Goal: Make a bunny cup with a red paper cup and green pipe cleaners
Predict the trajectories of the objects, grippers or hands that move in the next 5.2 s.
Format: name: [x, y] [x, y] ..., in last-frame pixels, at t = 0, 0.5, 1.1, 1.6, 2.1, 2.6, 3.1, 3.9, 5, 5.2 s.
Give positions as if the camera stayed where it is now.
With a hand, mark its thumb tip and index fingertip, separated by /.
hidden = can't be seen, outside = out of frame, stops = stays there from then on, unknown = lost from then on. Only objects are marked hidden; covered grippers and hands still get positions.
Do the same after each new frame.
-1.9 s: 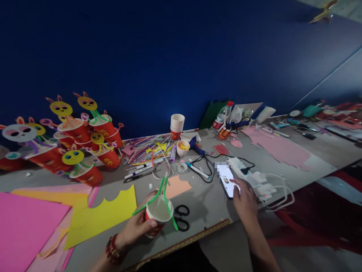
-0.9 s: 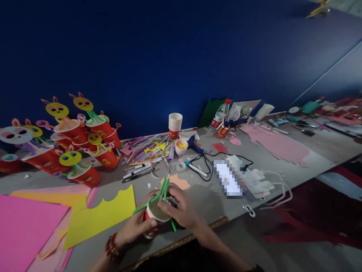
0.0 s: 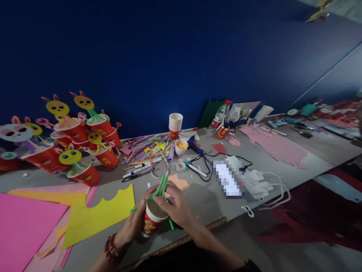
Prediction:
red paper cup with green pipe cleaners: [154, 216] [152, 214] [153, 214] [154, 213] [151, 210] [152, 211] [154, 211] [151, 205] stops
left hand: [145, 198]/[156, 190] [141, 198]/[152, 189] [150, 208]/[158, 198] [152, 207]/[158, 199] [145, 205]/[151, 195] [147, 205]/[153, 194] [148, 205]/[155, 194] [147, 207]/[155, 185] [142, 200]/[154, 189] [145, 211]/[157, 191]
right hand: [155, 197]/[154, 196] [156, 196]/[157, 198] [157, 197]/[156, 197] [157, 198]/[157, 197] [211, 185]/[208, 180] [234, 195]/[231, 188] [190, 186]/[185, 184] [156, 183]/[157, 189] stops

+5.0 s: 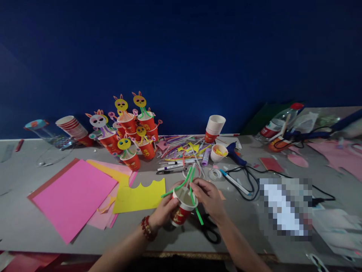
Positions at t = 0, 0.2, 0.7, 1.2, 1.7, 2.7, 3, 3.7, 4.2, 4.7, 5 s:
red paper cup with green pipe cleaners: [184, 204] [184, 204] [185, 204] [184, 203] [181, 200] [180, 203] [180, 203] [184, 197] [185, 197] [184, 197] [183, 193]
left hand: [177, 197]/[187, 190] [180, 210]/[189, 193] [188, 213]/[191, 188] [187, 210]/[188, 185] [183, 207]/[186, 193] [181, 212]/[186, 187] [181, 212]/[185, 184] [181, 199]/[186, 198] [183, 192]/[189, 195] [182, 195]/[187, 197] [176, 199]/[187, 197]
right hand: [192, 183]/[193, 193] [192, 183]/[192, 191] [187, 182]/[189, 186] [186, 179]/[190, 186] [200, 193]/[195, 190] [197, 209]/[193, 203] [195, 210]/[193, 204] [200, 203]/[189, 203] [197, 202]/[188, 201] [193, 203]/[188, 197] [192, 203]/[188, 197]

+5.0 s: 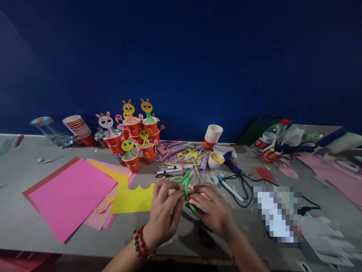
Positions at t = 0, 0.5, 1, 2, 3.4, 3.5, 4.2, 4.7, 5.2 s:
red paper cup with green pipe cleaners: [183, 193] [184, 193] [182, 193] [179, 189] [180, 188] [180, 188] [180, 185] [180, 186] [182, 188]
blue hot glue gun: [231, 162] [231, 162] [231, 162] [231, 162] [230, 160] [230, 160] [235, 156] [256, 174] [221, 200]
left hand: [177, 198]/[187, 196] [184, 203]/[190, 197] [179, 201]/[186, 199] [177, 194]/[182, 198] [180, 195]/[181, 196] [179, 194]/[181, 196] [179, 193]/[179, 195] [180, 192]/[182, 192] [182, 193]/[185, 193]
right hand: [191, 203]/[187, 198] [192, 205]/[191, 203] [188, 204]/[189, 202] [188, 201]/[186, 197] [230, 165]/[234, 160] [229, 165]/[232, 160] [234, 159]/[235, 159] [250, 185]/[241, 182] [225, 212]/[218, 210]

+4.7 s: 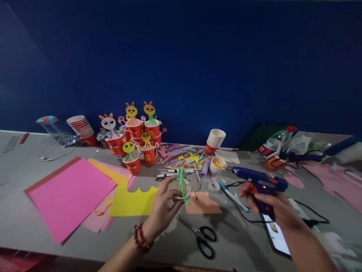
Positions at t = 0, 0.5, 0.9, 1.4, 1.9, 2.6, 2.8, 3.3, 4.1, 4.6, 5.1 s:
blue hot glue gun: [260, 184] [221, 209] [217, 211] [218, 214] [218, 215] [218, 216] [219, 216] [223, 216] [234, 164] [233, 169] [233, 169]
right hand: [253, 194]/[244, 191] [226, 222]/[219, 219] [224, 222]/[219, 220] [223, 224]/[207, 210] [225, 224]/[214, 219] [226, 225]/[215, 220] [227, 224]/[218, 222] [230, 225]/[222, 221] [233, 169]/[235, 166] [222, 184]/[222, 174] [193, 209]/[191, 201]

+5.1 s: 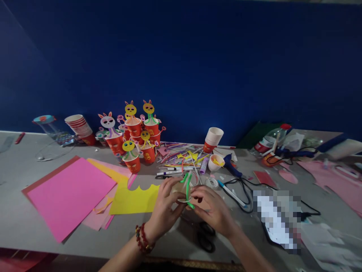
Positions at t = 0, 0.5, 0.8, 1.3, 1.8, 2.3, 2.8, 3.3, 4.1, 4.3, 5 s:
left hand: [183, 200]/[187, 199] [184, 203]/[188, 201] [183, 204]/[188, 202] [182, 205]/[188, 203] [183, 205]/[190, 203] [183, 205]/[189, 205] [184, 206]/[188, 206] [184, 206]/[188, 204] [182, 204]/[181, 192] [180, 203]/[180, 196] [177, 201]/[182, 203]
right hand: [193, 204]/[191, 197] [194, 207]/[190, 204] [193, 208]/[191, 204] [194, 209]/[191, 206] [195, 209]/[192, 206] [195, 209]/[192, 207] [195, 209]/[192, 207] [195, 210]/[192, 208] [194, 209]/[191, 206] [194, 209]/[191, 206] [188, 202]/[187, 204]

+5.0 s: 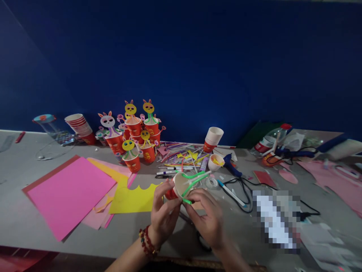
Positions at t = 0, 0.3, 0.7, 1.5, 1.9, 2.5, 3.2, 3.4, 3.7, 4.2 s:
red paper cup with green pipe cleaners: [178, 187] [177, 187] [178, 185] [178, 194] [181, 196] [180, 196] [180, 196] [180, 196] [181, 197] [180, 201]
left hand: [176, 200]/[182, 202] [176, 199]/[182, 199] [178, 200]/[180, 190] [177, 197]/[172, 178] [178, 199]/[176, 181] [177, 201]/[174, 180] [177, 202]/[174, 180] [178, 204]/[174, 180] [180, 208]/[174, 182] [178, 215]/[172, 185]
right hand: [188, 201]/[186, 204] [185, 198]/[186, 202] [187, 197]/[183, 196] [210, 203]/[205, 196] [196, 209]/[189, 201] [195, 212]/[190, 206] [196, 211]/[189, 208] [194, 210]/[192, 204] [189, 216]/[193, 208] [194, 218]/[195, 218]

